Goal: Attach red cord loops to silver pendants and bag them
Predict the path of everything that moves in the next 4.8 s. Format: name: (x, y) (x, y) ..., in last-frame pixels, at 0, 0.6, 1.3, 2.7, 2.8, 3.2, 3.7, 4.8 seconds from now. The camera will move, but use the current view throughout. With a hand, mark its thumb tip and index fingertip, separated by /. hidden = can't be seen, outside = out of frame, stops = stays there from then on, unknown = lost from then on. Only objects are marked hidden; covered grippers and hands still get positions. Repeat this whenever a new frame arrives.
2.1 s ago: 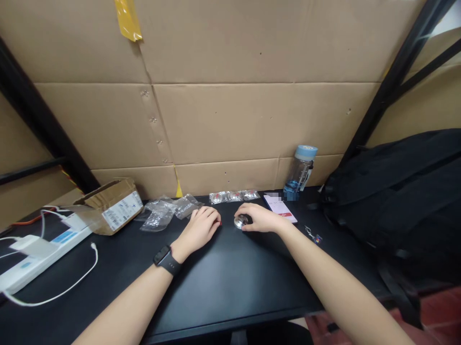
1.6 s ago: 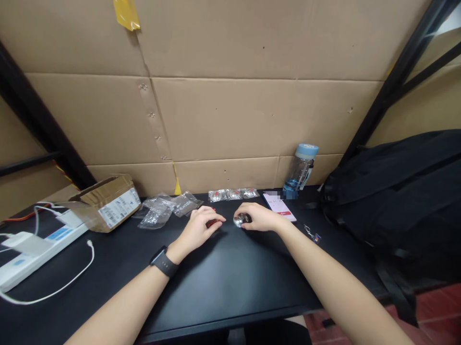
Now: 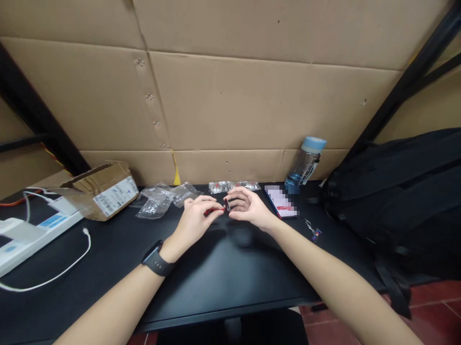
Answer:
round silver pendant: (227, 205) (223, 208) (221, 210) (221, 218) (221, 221) (232, 235) stops
red cord loop: (221, 208) (218, 210) (217, 210) (226, 216) (227, 217) (234, 230) stops
left hand: (222, 211)/(222, 211) (221, 209)/(221, 212) (217, 209)/(219, 212) (224, 222)/(226, 217) (225, 225)/(227, 221) (212, 218)/(215, 215) (211, 213)/(212, 217) (222, 209)/(222, 214)
right hand: (231, 217)/(231, 195) (227, 221)/(228, 199) (223, 222)/(228, 210) (231, 215)/(230, 216) (232, 217)/(231, 218) (239, 232)/(235, 227) (247, 221)/(238, 213) (238, 218)/(231, 203)

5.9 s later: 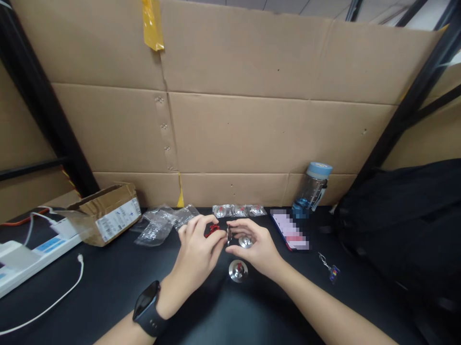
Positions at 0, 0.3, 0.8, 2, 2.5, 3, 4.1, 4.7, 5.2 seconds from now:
right hand: (227, 253)/(230, 224) (227, 256)/(229, 225) (227, 256)/(229, 227) (223, 256)/(228, 232) (229, 254)/(233, 227) (233, 257)/(237, 224) (230, 261)/(233, 229) (225, 263)/(232, 232) (232, 246)/(228, 242)

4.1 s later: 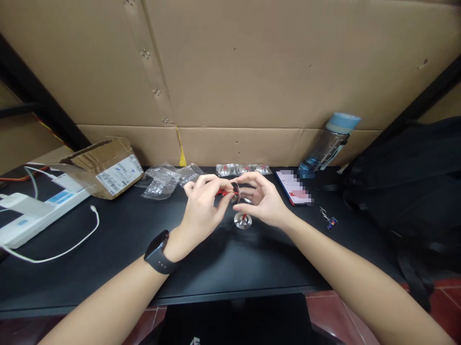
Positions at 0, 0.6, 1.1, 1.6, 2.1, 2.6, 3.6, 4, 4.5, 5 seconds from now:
round silver pendant: (243, 220) (243, 220) (243, 220) (243, 220) (243, 220) (242, 221) (254, 178) (253, 178) (247, 185) (240, 188)
round silver pendant: (236, 193) (233, 195) (231, 192) (234, 204) (233, 207) (229, 202) (225, 203) (225, 196) (225, 191) (225, 188)
red cord loop: (245, 218) (245, 218) (245, 218) (245, 218) (245, 218) (245, 216) (261, 177) (261, 177) (255, 183) (247, 187)
red cord loop: (225, 193) (226, 194) (226, 193) (231, 198) (235, 202) (227, 199) (223, 198) (222, 192) (222, 187) (221, 187)
left hand: (228, 192)/(230, 192) (225, 195)/(229, 193) (226, 192)/(223, 189) (227, 195)/(228, 188) (235, 206)/(235, 206) (226, 201)/(228, 202) (221, 198)/(222, 200) (221, 192)/(221, 195) (221, 189)/(221, 190) (224, 187)/(221, 186)
right hand: (237, 212)/(240, 183) (232, 214)/(239, 187) (240, 200)/(235, 196) (241, 201)/(239, 204) (242, 202)/(240, 206) (247, 220)/(244, 218) (260, 179)/(257, 182) (260, 178)/(258, 181) (254, 184)/(253, 188) (246, 190)/(245, 192)

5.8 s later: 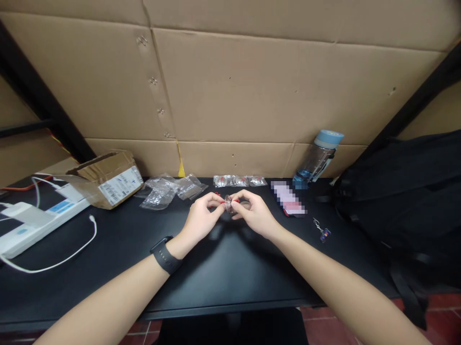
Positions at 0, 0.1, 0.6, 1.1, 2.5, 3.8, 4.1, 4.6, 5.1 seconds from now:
round silver pendant: (230, 204) (229, 205) (228, 203) (241, 196) (243, 226) (231, 228) (229, 228) hidden hidden
round silver pendant: (226, 205) (226, 206) (227, 203) (239, 195) (241, 227) (230, 229) (228, 229) hidden hidden
red cord loop: (236, 200) (236, 201) (235, 204) (248, 195) (243, 221) (234, 222) hidden hidden hidden
red cord loop: (218, 197) (218, 198) (223, 204) (235, 196) hidden (229, 224) hidden hidden hidden
small clear plastic bag: (189, 186) (189, 186) (190, 187) (192, 188) (224, 220) (223, 221) (221, 220) (226, 231) (229, 232)
left hand: (225, 205)/(224, 204) (224, 205)/(223, 204) (197, 196)/(197, 186) (197, 190)/(199, 192) (221, 254)/(239, 239) (214, 247)/(238, 241) (212, 244)/(238, 244) (216, 242)/(229, 227) (228, 250)/(225, 236)
right hand: (231, 203)/(232, 203) (230, 205)/(230, 198) (227, 215)/(226, 196) (239, 203)/(238, 186) (243, 236)/(241, 226) (238, 229)/(234, 220) (236, 235)/(228, 219) (236, 219)/(226, 215) (239, 226)/(236, 227)

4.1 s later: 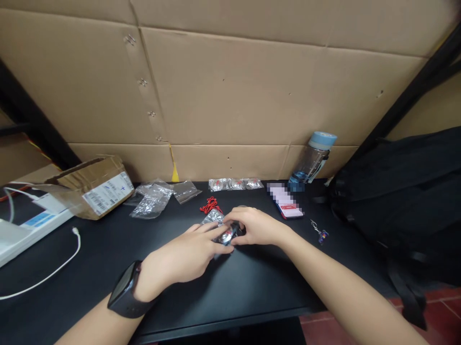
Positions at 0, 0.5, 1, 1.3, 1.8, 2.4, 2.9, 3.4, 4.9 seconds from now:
small clear plastic bag: (218, 227) (224, 239) (226, 240) (226, 238) (233, 228) (229, 222) (228, 228) (232, 230) (205, 184)
left hand: (209, 253)/(236, 251) (213, 250)/(226, 233) (226, 258)/(222, 243) (232, 261)/(224, 244) (223, 234)/(223, 244) (218, 219)/(216, 227) (217, 222)/(215, 224) (228, 240)/(230, 231) (221, 211)/(223, 212)
right hand: (234, 242)/(225, 225) (233, 225)/(222, 221) (236, 232)/(234, 233) (236, 230)/(236, 231) (243, 225)/(245, 228) (236, 213)/(238, 217) (236, 224)/(226, 224) (243, 230)/(237, 230) (249, 219)/(240, 209)

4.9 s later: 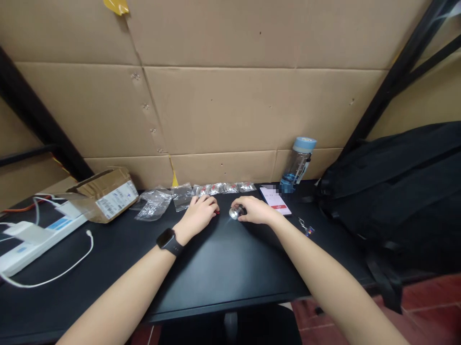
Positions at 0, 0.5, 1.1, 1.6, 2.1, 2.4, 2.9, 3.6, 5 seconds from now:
round silver pendant: (235, 213) (228, 201) (221, 207) (219, 207) (218, 207) (218, 207) (220, 204) (217, 204) (220, 217)
left hand: (216, 213)/(218, 214) (218, 206)/(218, 209) (218, 207)/(219, 207) (215, 205)/(217, 207) (215, 206)/(216, 208) (215, 208)/(216, 209) (216, 205)/(217, 206) (212, 203)/(214, 204) (223, 220)/(225, 214)
right hand: (241, 219)/(233, 210) (230, 213)/(225, 194) (222, 219)/(220, 199) (218, 219)/(219, 199) (217, 219)/(217, 199) (218, 220)/(217, 200) (219, 218)/(219, 196) (220, 211)/(221, 202) (228, 211)/(229, 214)

